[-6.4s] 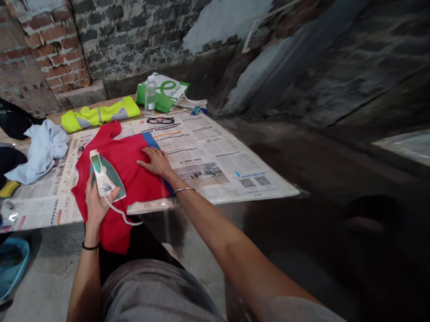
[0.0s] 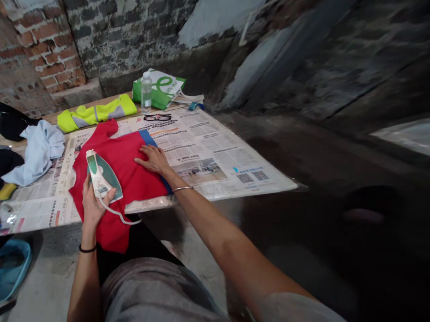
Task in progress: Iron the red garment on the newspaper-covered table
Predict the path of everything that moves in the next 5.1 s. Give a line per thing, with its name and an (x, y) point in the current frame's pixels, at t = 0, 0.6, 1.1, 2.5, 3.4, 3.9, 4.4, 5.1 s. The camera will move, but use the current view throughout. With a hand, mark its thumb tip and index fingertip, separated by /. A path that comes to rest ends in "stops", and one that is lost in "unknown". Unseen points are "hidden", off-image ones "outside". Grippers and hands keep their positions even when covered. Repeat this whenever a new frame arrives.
green and white iron: hidden (99, 167) (101, 181) (90, 181) (108, 191) (112, 190) (128, 152) (127, 154)
right hand: (135, 159)/(137, 150) (134, 160)/(136, 151) (132, 161)/(136, 152) (133, 186)/(132, 172) (144, 181)/(142, 171) (149, 176)/(146, 166) (162, 168)/(156, 163) (114, 146)/(120, 131)

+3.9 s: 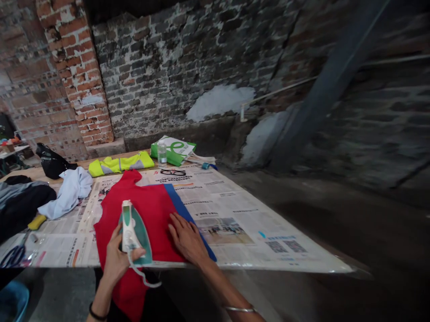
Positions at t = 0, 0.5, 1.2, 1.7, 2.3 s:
green and white iron: (134, 233) (151, 200) (149, 201) (163, 217) (161, 203)
left hand: (142, 250)/(134, 241) (164, 213)/(151, 199) (117, 226)/(114, 216) stops
right hand: (171, 227)/(168, 217) (184, 222)/(178, 215) (139, 192)/(145, 181) (165, 212)/(154, 197) (152, 191)/(153, 186)

